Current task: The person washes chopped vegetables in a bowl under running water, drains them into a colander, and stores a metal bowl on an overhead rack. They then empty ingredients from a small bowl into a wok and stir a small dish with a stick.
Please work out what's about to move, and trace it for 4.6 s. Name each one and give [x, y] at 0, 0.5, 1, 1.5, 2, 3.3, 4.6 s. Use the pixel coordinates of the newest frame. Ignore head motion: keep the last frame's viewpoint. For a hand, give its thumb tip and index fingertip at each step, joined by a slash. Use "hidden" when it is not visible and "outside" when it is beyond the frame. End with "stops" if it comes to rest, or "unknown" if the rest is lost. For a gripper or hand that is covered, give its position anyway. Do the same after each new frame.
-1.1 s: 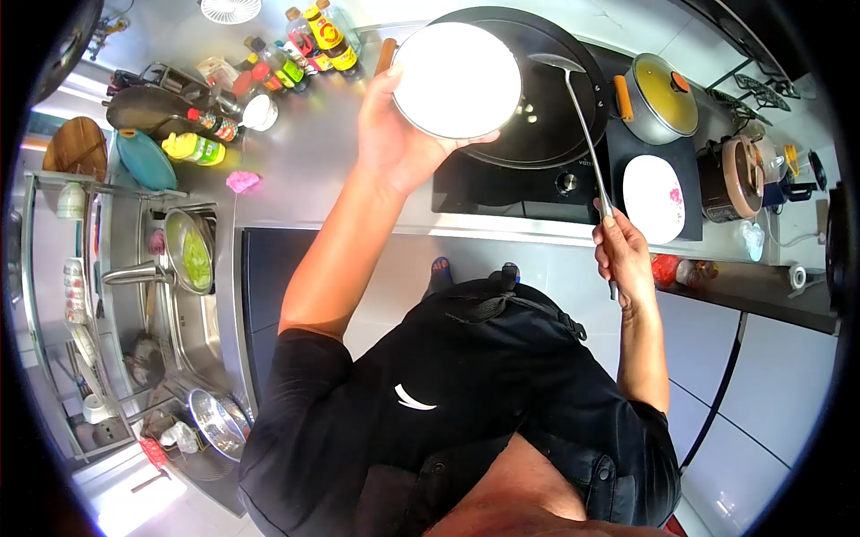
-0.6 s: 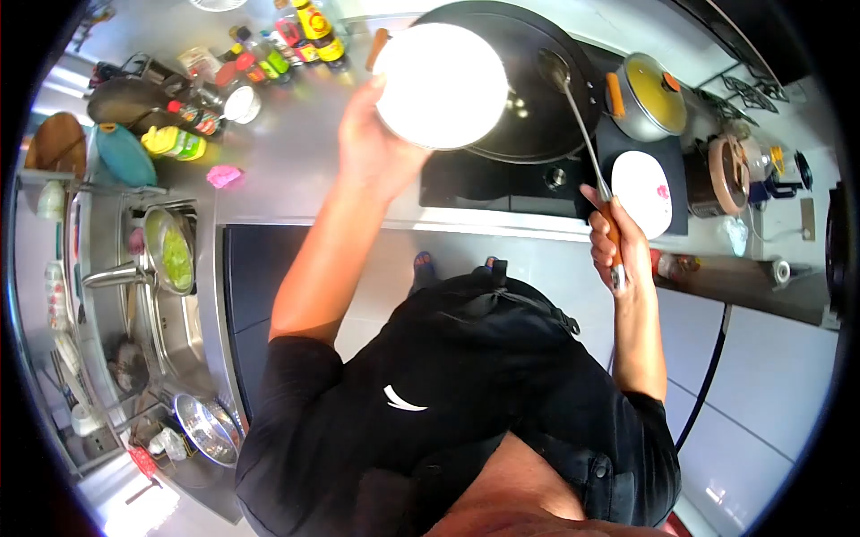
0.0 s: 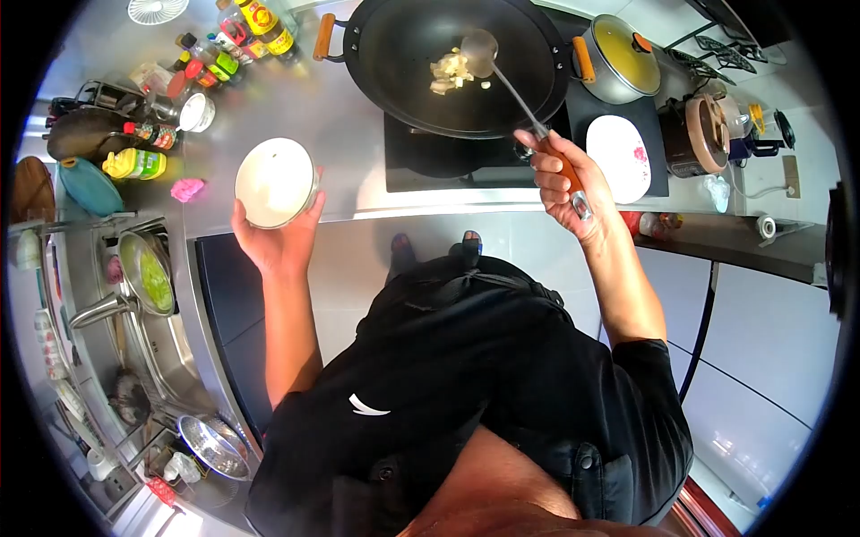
small white bowl: [277, 183] [282, 191] [286, 193] [290, 183] [293, 181] hidden [266, 115]
right hand: [559, 134]/[524, 134] [543, 143]/[512, 146] [548, 145]/[524, 145] [528, 160]/[519, 153] [539, 143]/[526, 149] [592, 144]/[579, 148] [605, 158]/[589, 163]

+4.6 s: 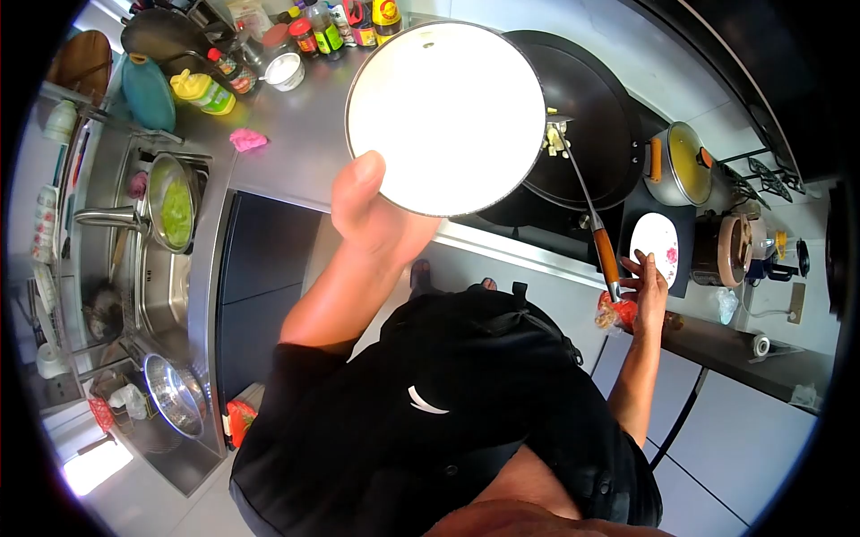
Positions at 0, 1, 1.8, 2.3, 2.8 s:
small white bowl: [446, 118] [363, 152] [360, 142] stops
left hand: [367, 155]/[420, 73] [343, 148]/[358, 139] [343, 146]/[343, 150] [339, 261]/[341, 256] [387, 392]/[391, 399]
right hand: [653, 253]/[636, 252] [555, 342]/[553, 361] [545, 345]/[541, 354] [525, 322]/[532, 329] [494, 311]/[493, 309]

